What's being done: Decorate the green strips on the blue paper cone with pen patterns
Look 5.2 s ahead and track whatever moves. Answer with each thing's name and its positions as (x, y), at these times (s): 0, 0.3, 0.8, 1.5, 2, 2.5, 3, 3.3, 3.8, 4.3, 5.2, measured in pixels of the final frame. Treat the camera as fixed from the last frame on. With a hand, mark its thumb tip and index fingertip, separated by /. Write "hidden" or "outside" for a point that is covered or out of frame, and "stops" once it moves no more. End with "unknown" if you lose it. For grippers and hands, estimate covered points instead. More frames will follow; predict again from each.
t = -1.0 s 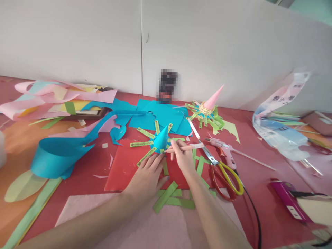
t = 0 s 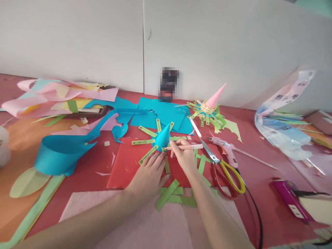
left hand: (169, 174)/(168, 158) (170, 174)/(168, 159) (169, 173)/(168, 159) (168, 173)/(168, 159) (168, 173)/(168, 160) (168, 173)/(167, 162) (166, 171)/(162, 154) (166, 170)/(163, 153) (168, 174)/(167, 161) stops

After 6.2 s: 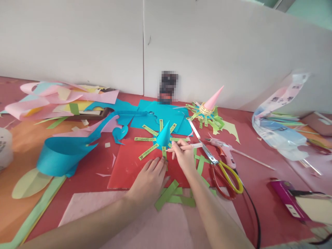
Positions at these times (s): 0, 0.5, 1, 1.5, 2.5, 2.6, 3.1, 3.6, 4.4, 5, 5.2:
pink pen: (185, 147) (186, 147) (187, 149) (186, 149) (184, 150) (184, 150) (184, 150) (185, 149) (186, 152) (186, 155) (186, 156)
left hand: (167, 175)/(167, 163) (167, 175)/(167, 163) (167, 175)/(167, 163) (167, 175)/(167, 163) (166, 175)/(167, 165) (167, 175)/(167, 165) (167, 176)/(166, 166) (167, 175)/(166, 166) (166, 175)/(166, 165) (173, 190)/(167, 170) (173, 188)/(166, 169)
right hand: (172, 141)/(176, 151) (172, 141)/(176, 151) (172, 142)/(175, 155) (173, 142)/(176, 154) (170, 144)/(176, 155) (170, 145)/(176, 155) (171, 144)/(176, 155) (172, 143)/(176, 154) (173, 144)/(178, 156) (172, 148)/(177, 159) (171, 149)/(176, 160)

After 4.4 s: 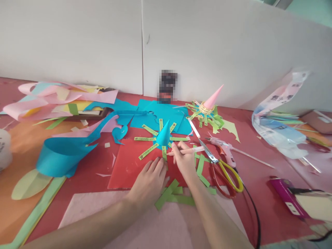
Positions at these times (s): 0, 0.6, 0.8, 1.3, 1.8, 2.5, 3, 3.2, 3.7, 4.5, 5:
pink pen: (186, 151) (186, 155) (186, 155) (185, 155) (187, 155) (187, 155) (187, 154) (187, 155) (189, 154) (175, 161) (172, 160)
left hand: (166, 175)/(166, 164) (173, 189)/(167, 169) (173, 187)/(167, 169) (173, 187)/(167, 169) (172, 186)/(167, 169) (172, 186)/(167, 169) (172, 186)/(167, 169) (172, 185)/(167, 169) (172, 185)/(167, 167) (170, 181)/(168, 165) (171, 181)/(169, 165)
right hand: (173, 144)/(178, 155) (172, 148)/(177, 158) (171, 149)/(176, 159) (171, 149)/(176, 159) (172, 147)/(177, 159) (172, 147)/(178, 158) (173, 147)/(178, 158) (173, 147)/(178, 158) (174, 146)/(178, 157) (173, 146)/(170, 146) (170, 148)/(169, 146)

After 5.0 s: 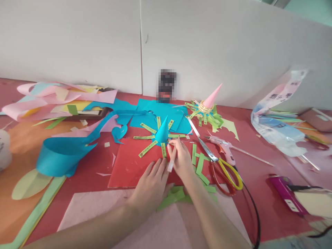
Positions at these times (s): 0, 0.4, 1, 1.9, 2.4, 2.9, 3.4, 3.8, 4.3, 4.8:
pink pen: (172, 159) (172, 159) (188, 159) (185, 151) (184, 152) (187, 150) (192, 152) (194, 151) (195, 151) (186, 154)
left hand: (171, 180)/(169, 164) (172, 182)/(169, 165) (170, 180)/(167, 166) (169, 180)/(167, 167) (170, 180)/(167, 166) (170, 180)/(167, 166) (165, 167)/(161, 153) (165, 163)/(161, 148) (167, 171)/(163, 156) (171, 184)/(166, 167)
right hand: (170, 147)/(168, 145) (170, 147)/(168, 144) (179, 142)/(175, 144) (170, 145)/(176, 155) (170, 145)/(176, 156) (173, 144)/(178, 155) (179, 141)/(178, 151) (181, 142)/(180, 151) (183, 141)/(180, 151) (171, 145)/(174, 154)

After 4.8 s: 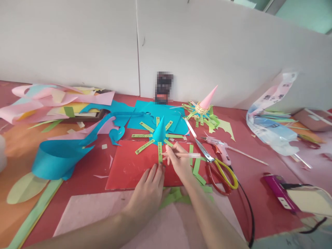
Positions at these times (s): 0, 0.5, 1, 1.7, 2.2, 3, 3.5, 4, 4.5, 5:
right hand: (167, 146)/(171, 155) (166, 148)/(171, 158) (166, 148)/(171, 158) (170, 146)/(174, 157) (166, 150)/(171, 161) stops

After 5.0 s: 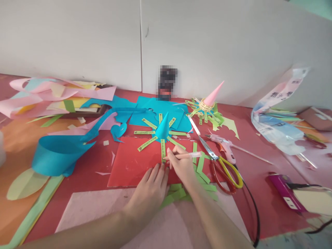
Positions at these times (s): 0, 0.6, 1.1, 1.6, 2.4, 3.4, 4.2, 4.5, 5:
pink pen: (183, 156) (185, 156) (183, 156) (184, 156) (188, 155) (179, 128) (178, 129) (179, 131) (198, 130)
right hand: (168, 149)/(174, 160) (170, 148)/(175, 159) (169, 149)/(174, 160) (170, 149)/(175, 159) (173, 146)/(177, 157) (166, 114)/(166, 120) (167, 113)/(168, 116) (167, 116)/(169, 118) (188, 114)/(183, 114)

